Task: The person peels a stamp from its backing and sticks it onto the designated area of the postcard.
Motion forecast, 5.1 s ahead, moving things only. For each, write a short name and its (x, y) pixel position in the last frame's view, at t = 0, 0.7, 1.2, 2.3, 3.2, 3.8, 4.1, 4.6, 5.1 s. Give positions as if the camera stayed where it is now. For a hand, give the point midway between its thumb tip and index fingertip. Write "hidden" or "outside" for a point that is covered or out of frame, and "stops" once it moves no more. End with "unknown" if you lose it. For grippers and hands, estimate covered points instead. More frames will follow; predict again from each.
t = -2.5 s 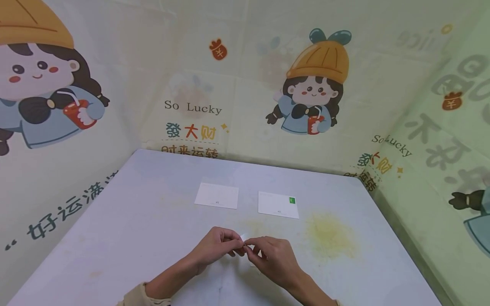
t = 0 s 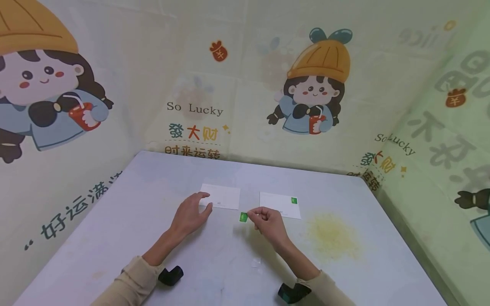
green stamp: (243, 218) (241, 209) (241, 204) (237, 195) stops
right hand: (247, 217) (244, 209) (244, 203) (241, 194) (239, 191) stops

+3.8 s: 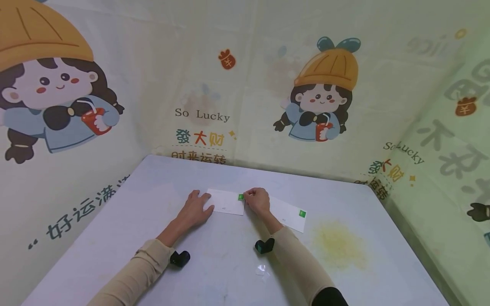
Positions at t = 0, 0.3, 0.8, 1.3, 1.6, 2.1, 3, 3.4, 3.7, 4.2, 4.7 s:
right hand: (244, 196) (245, 197) (244, 197) (243, 198) (243, 199) (245, 195) (238, 203) (234, 206) stops

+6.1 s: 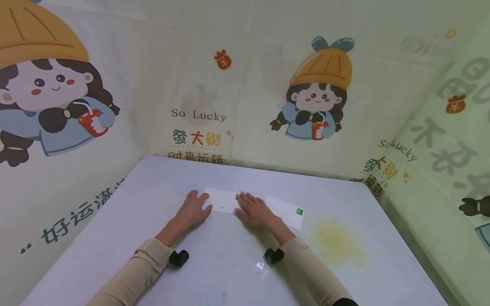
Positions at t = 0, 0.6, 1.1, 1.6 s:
right hand: (236, 204) (247, 209) (252, 216) (253, 220)

